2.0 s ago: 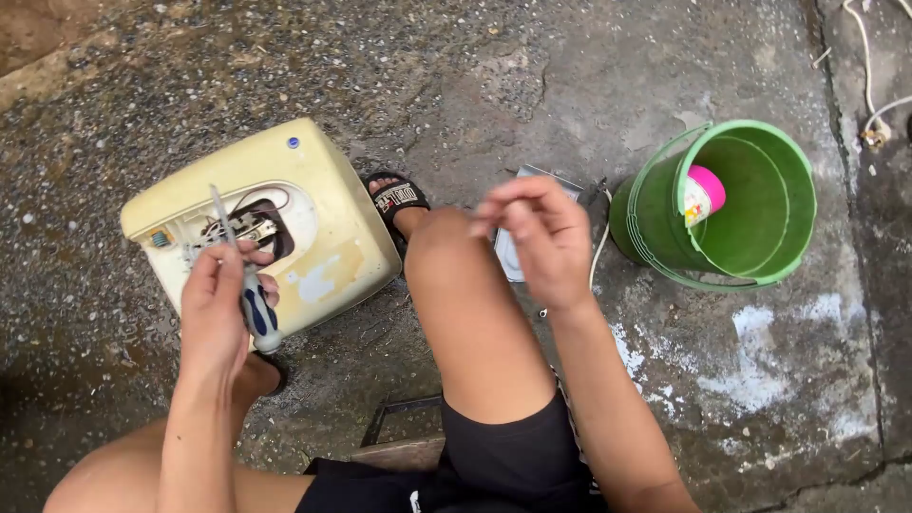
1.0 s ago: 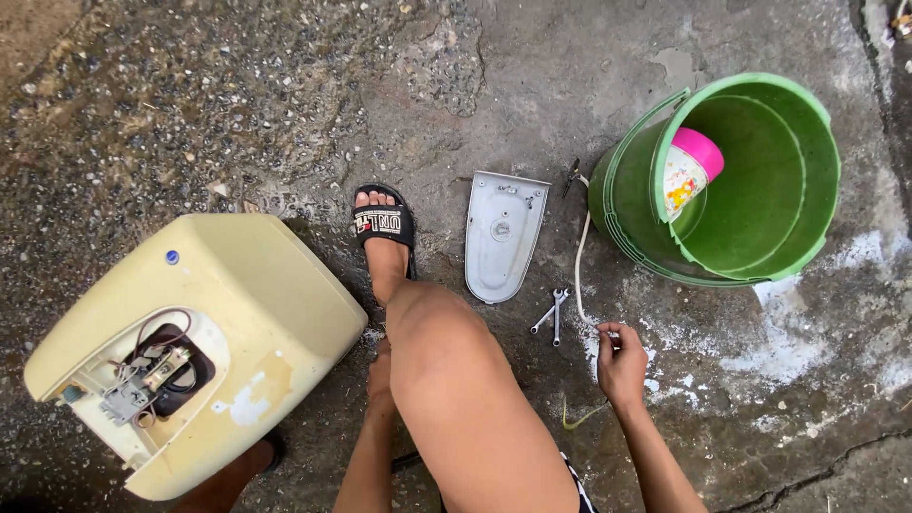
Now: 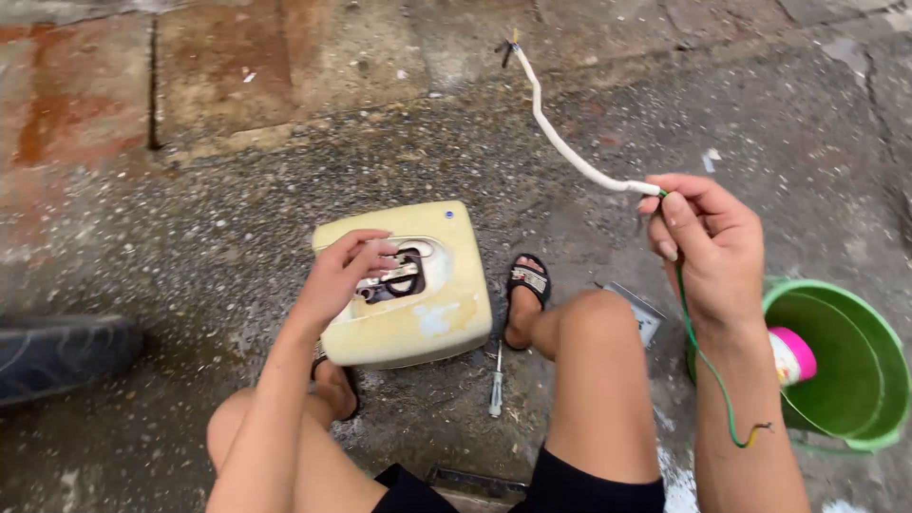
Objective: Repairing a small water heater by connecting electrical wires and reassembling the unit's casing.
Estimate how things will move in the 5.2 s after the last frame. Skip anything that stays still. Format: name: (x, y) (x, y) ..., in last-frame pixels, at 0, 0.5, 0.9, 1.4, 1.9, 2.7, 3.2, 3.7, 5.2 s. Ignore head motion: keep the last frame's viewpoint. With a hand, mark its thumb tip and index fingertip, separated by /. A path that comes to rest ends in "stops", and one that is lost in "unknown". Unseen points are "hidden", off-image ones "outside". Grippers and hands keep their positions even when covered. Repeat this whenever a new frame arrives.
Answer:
white power cable with yellow-green wire: (627, 187) (405, 278) (417, 243) (431, 194) (426, 214) (402, 218) (357, 203) (421, 241) (415, 271)
left hand: (374, 247)/(386, 237) (239, 191)/(234, 170) (200, 209)/(216, 187) (300, 192)/(314, 203) (428, 218)/(433, 209) (402, 225)/(415, 229) (364, 210)/(378, 215) (420, 243)/(430, 249) (421, 291)/(417, 288)
right hand: (670, 203)/(657, 182) (516, 262)/(501, 258) (503, 237)/(495, 222) (479, 225)/(476, 204) (457, 228)/(454, 204) (480, 193)/(475, 187) (559, 152)/(508, 175) (465, 202)/(460, 203) (495, 172)/(484, 174)

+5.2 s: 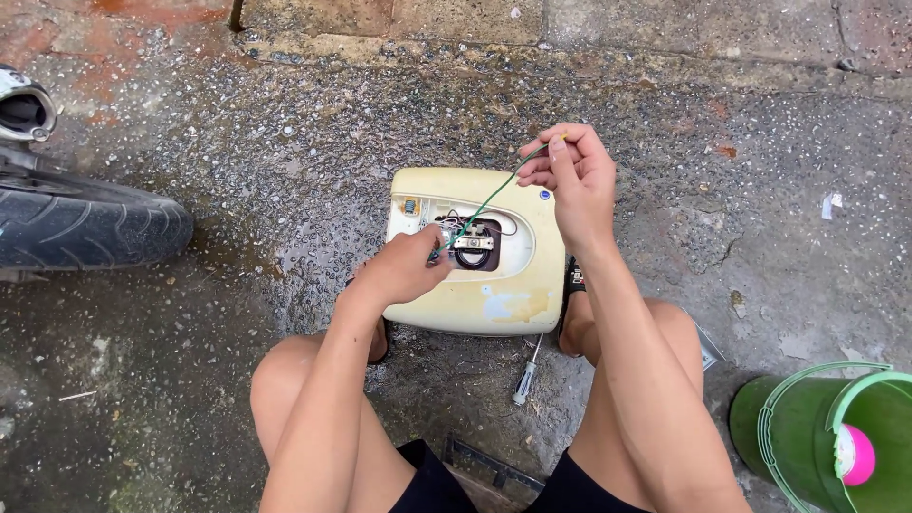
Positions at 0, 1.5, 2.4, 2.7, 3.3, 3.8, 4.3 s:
white power cable with yellow-green wire: (447, 247) (487, 201) (482, 194) (487, 199) stops
left hand: (445, 265)/(438, 259) (479, 199)/(488, 197) (491, 199)/(482, 210) (483, 198)/(487, 200) stops
right hand: (560, 137)/(544, 138) (519, 183)/(507, 197) (494, 184)/(496, 171) (490, 192)/(486, 175) (509, 183)/(496, 178) (504, 181)/(487, 178) (519, 181)/(514, 174)

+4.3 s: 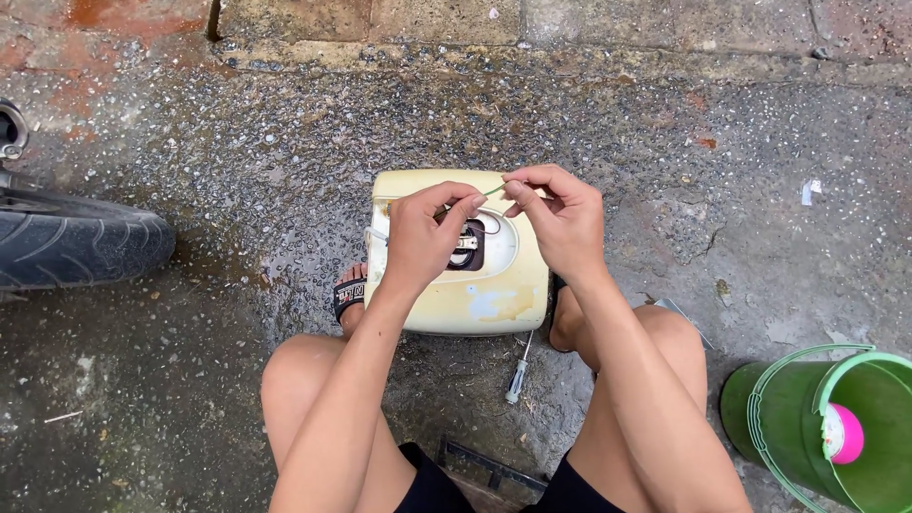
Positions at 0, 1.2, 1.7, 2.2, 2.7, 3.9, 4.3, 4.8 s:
right hand: (513, 184)/(508, 178) (503, 200)/(499, 197) (498, 194)/(493, 189) (515, 177)/(515, 172) (485, 188)/(489, 177) (509, 177)/(505, 174) (514, 177)/(508, 173) (498, 188)/(495, 187)

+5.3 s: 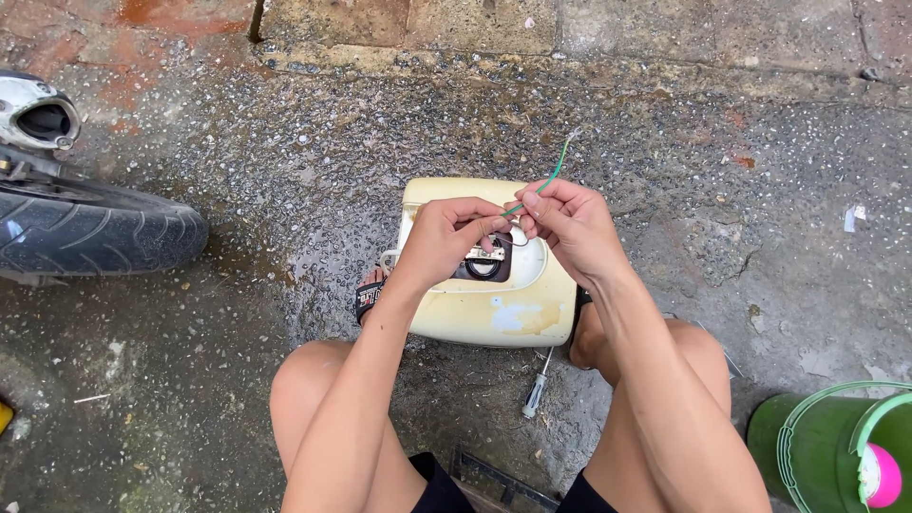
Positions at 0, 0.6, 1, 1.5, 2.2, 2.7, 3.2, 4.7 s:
left hand: (498, 223)/(506, 216) (494, 220)/(508, 218) (506, 223)/(520, 222) (506, 230)/(521, 229) (500, 232)/(515, 232) (509, 220)/(517, 217) (512, 221)/(523, 218) (499, 233)/(516, 236)
right hand: (527, 196)/(523, 195) (542, 182)/(531, 176) (551, 178)/(541, 166) (560, 177)/(549, 163) (562, 174)/(555, 159) (538, 190)/(531, 189) (533, 207)/(530, 204) (528, 196)/(521, 202)

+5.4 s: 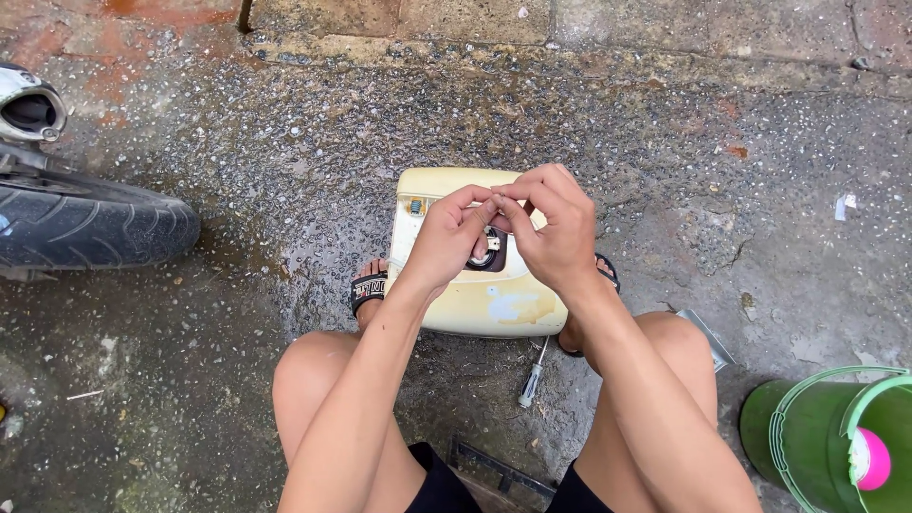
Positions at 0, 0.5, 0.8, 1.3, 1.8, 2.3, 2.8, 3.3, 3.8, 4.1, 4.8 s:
white power cable with yellow-green wire: (494, 201) (496, 200) (488, 193) (495, 194) (490, 205) (488, 202) (488, 199) (487, 193) (486, 190) (481, 177) (489, 190)
left hand: (493, 203)/(506, 202) (486, 205)/(495, 210) (483, 198)/(492, 211) (486, 198)/(497, 210) (482, 209)/(498, 211) (480, 211)/(491, 206) (482, 207)/(494, 212) (480, 199)/(489, 197) (477, 195)/(488, 198) (473, 183)/(483, 184) (482, 196)/(488, 195)
right hand: (497, 191)/(493, 195) (516, 181)/(516, 180) (496, 199)/(504, 186) (506, 181)/(509, 177) (589, 139)/(582, 136) (512, 187)/(510, 170) (504, 182)/(499, 169) (497, 181)/(498, 164) (500, 179)/(496, 169) (497, 181)/(495, 170) (527, 157)/(525, 159)

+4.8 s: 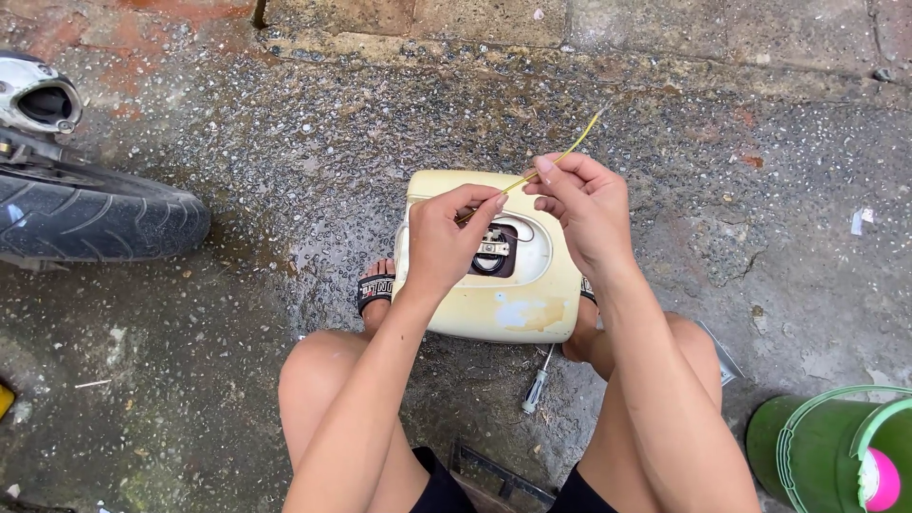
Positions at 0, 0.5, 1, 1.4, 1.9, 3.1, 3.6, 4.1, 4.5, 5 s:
white power cable with yellow-green wire: (503, 194) (503, 197) (503, 199) (508, 196) (505, 198) (509, 204) (508, 202) (512, 197) (495, 235) (510, 208)
left hand: (496, 200)/(502, 200) (494, 206)/(499, 200) (496, 207)/(502, 208) (499, 199)/(508, 209) (492, 199)/(508, 210) (501, 213)/(511, 206) (497, 210)/(506, 211) (505, 207)/(512, 205) (497, 244)/(506, 192) (515, 214)/(521, 201)
right hand: (543, 163)/(540, 164) (550, 167)/(547, 172) (547, 166)/(538, 171) (535, 172)/(534, 169) (536, 171)/(533, 163) (541, 168)/(536, 168) (561, 155)/(551, 142) (537, 175)/(538, 154) (707, 143)/(704, 121) (576, 183)/(571, 153)

